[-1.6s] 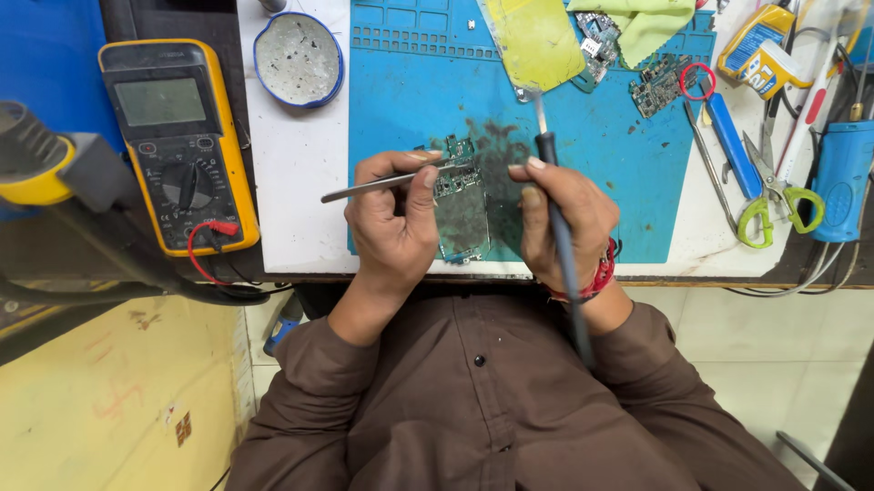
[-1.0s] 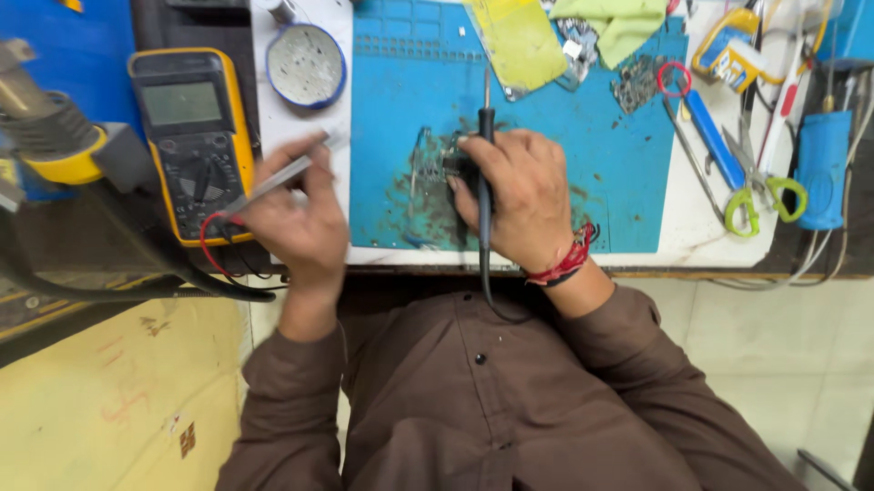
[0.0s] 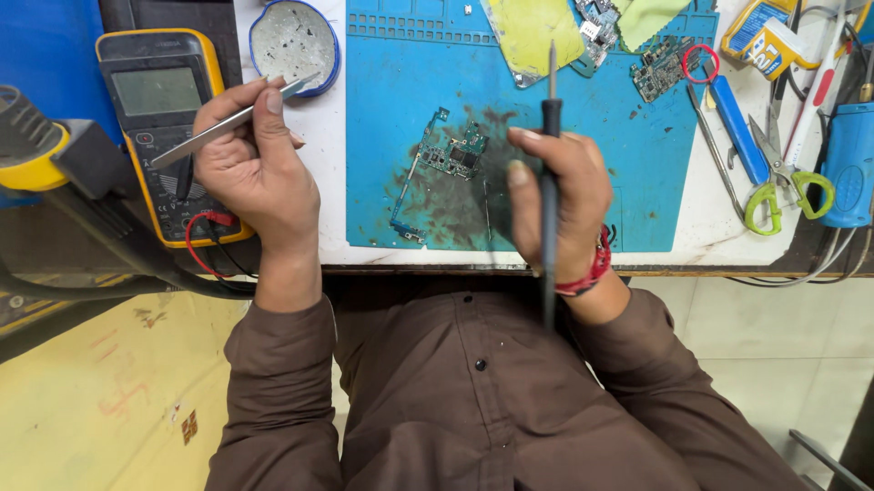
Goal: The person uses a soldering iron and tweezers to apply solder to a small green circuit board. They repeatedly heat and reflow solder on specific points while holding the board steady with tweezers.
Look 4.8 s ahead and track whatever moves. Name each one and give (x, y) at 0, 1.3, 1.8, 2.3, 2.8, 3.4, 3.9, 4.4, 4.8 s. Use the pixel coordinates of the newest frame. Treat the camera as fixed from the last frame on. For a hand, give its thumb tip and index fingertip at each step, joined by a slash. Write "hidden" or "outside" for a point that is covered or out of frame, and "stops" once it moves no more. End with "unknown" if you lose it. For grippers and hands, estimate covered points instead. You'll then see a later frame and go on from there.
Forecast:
soldering iron with grey handle: (549, 184) (792, 119) (627, 111) (663, 77) (668, 39) (658, 45) (726, 6) outside outside
metal tweezers: (232, 121) (439, 128) (463, 64) (507, 25) outside outside outside outside outside
left hand: (267, 93)/(258, 87) (474, 115)/(470, 106) (501, 54)/(495, 47) (551, 13)/(542, 3) outside outside outside outside outside
right hand: (514, 166)/(527, 136) (776, 184)/(765, 107) (596, 86)/(598, 87) (626, 44)/(633, 54) (631, 9)/(641, 21) (621, 16)/(629, 17) outside outside outside

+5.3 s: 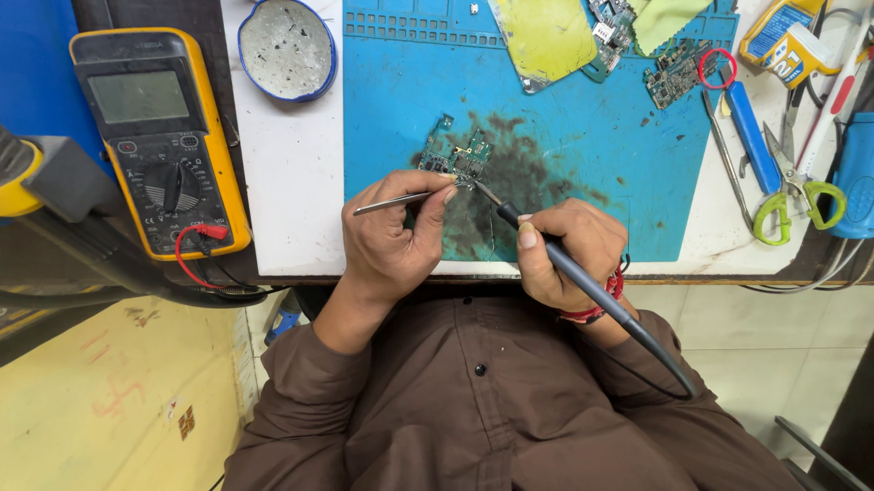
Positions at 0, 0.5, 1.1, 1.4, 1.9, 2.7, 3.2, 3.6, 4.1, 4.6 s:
soldering iron with grey handle: (560, 258) (567, 242) (605, 226) (601, 192) (604, 168) (613, 177) (612, 192) (596, 174) (603, 141) (603, 109)
metal tweezers: (408, 199) (411, 182) (440, 170) (432, 136) (438, 111) (439, 116) (439, 125) (423, 109) (401, 76) (405, 51)
left hand: (452, 185)/(444, 181) (453, 170)/(445, 162) (484, 154)/(474, 143) (480, 123)/(470, 110) (484, 96)/(475, 86) (485, 100)/(475, 90) (491, 104)/(481, 93) (470, 93)/(459, 81) (452, 59)/(440, 47) (456, 32)/(444, 19)
right hand: (526, 219)/(536, 224) (530, 205)/(540, 210) (564, 189)/(572, 187) (562, 154)/(572, 161) (564, 128)/(574, 136) (574, 134)/(582, 142) (572, 146)/(583, 149) (550, 137)/(562, 140) (560, 102)/(571, 97) (553, 66)/(564, 75)

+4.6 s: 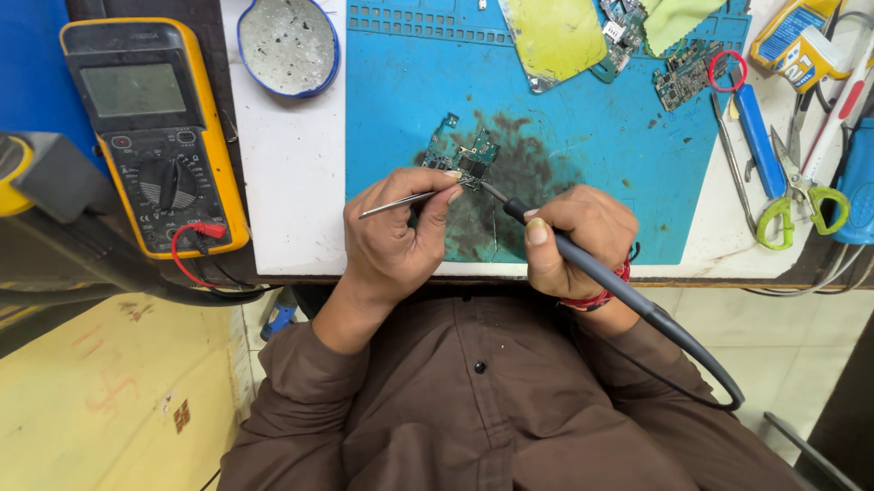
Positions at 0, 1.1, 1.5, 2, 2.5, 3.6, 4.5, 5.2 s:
soldering iron with grey handle: (572, 252) (574, 195) (577, 187) (574, 183) (579, 187) (640, 211) (650, 206) (637, 208)
metal tweezers: (414, 199) (411, 141) (414, 133) (413, 130) (414, 136) (440, 180) (478, 160) (472, 162)
left hand: (456, 184)/(446, 177) (456, 126)/(446, 116) (458, 119)/(448, 109) (456, 115)/(446, 105) (459, 122)/(449, 112) (485, 174)/(474, 158) (522, 145)/(515, 136) (515, 145)/(508, 139)
right hand: (533, 215)/(542, 218) (533, 157)/(545, 162) (535, 149)/(545, 154) (534, 143)/(544, 149) (538, 146)/(548, 154) (604, 177)/(605, 181) (611, 169)/(618, 178) (599, 168)/(605, 175)

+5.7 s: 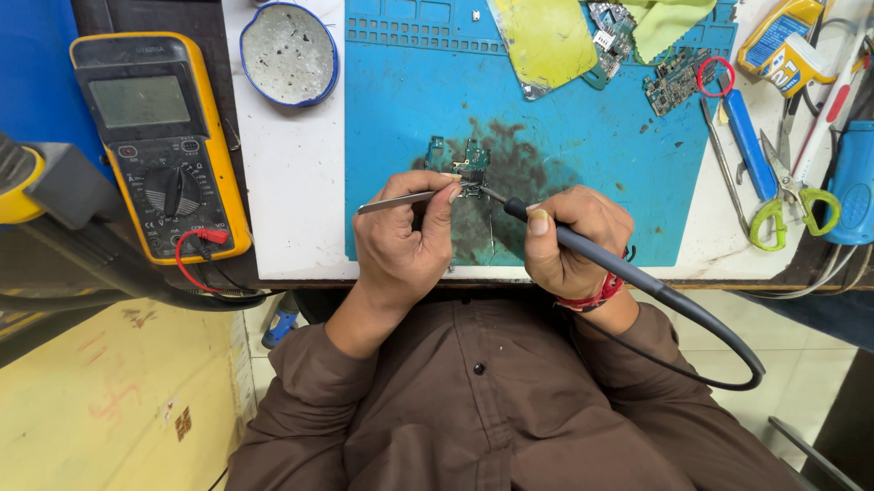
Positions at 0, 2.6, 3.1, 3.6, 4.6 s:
soldering iron with grey handle: (575, 241) hidden hidden hidden (615, 278)
metal tweezers: (414, 198) (349, 250) (375, 223) (376, 225) (445, 218)
left hand: (453, 184)/(446, 179) (373, 240)/(365, 226) (413, 210)/(400, 204) (415, 214)/(400, 203) (486, 208)/(477, 204)

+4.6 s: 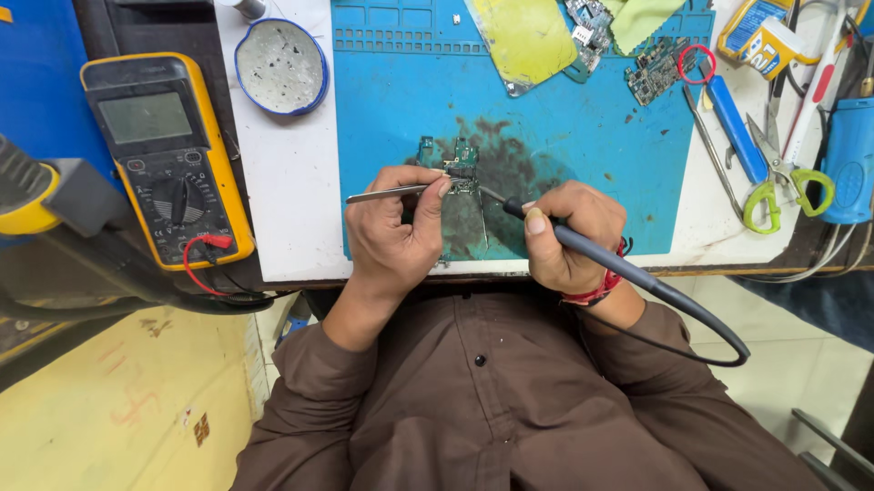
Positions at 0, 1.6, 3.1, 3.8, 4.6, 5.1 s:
soldering iron with grey handle: (575, 241) (551, 283) (539, 322) (534, 328) (529, 334) (528, 333)
metal tweezers: (403, 191) (390, 234) (384, 274) (381, 284) stops
left hand: (444, 179)/(434, 175) (433, 223)/(422, 221) (424, 263)/(415, 261) (420, 272)/(409, 271) (415, 275)/(406, 274) (413, 274)/(404, 273)
right hand: (531, 206)/(542, 215) (509, 247)/(521, 255) (499, 286)/(511, 294) unknown

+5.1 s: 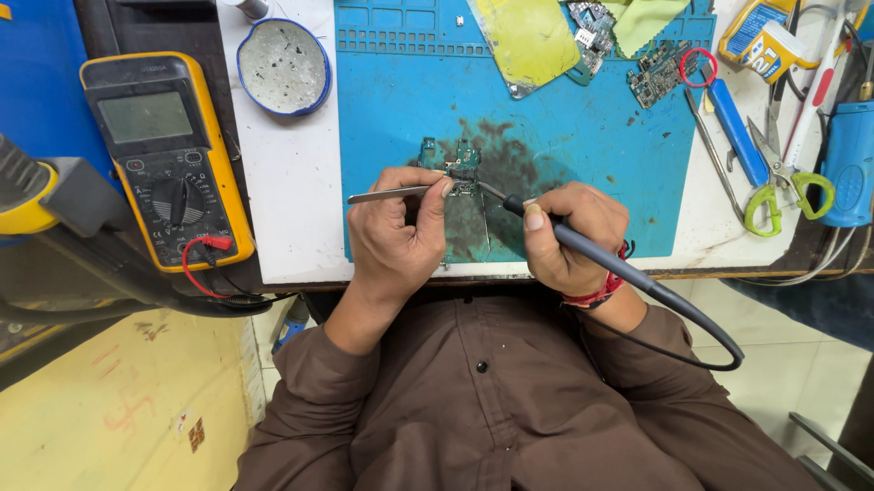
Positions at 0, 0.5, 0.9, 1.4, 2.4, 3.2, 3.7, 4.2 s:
soldering iron with grey handle: (574, 240) (577, 246) (579, 257) (583, 275) (585, 292) (587, 287) (583, 281) (583, 277)
metal tweezers: (404, 191) (406, 197) (409, 209) (416, 223) (420, 240) (421, 236) (418, 232) (416, 228)
left hand: (446, 180)/(436, 178) (448, 188)/(437, 186) (451, 196)/(440, 196) (458, 213)/(447, 211) (462, 229)/(451, 227) (464, 225)/(452, 224) (460, 221)/(448, 220) (458, 215)/(447, 214)
right hand: (531, 202)/(541, 213) (534, 211)/(544, 219) (535, 220)/(545, 228) (542, 237)/(552, 244) (543, 254)/(554, 261) (546, 250)/(556, 257) (543, 243)/(553, 253) (542, 239)/(552, 248)

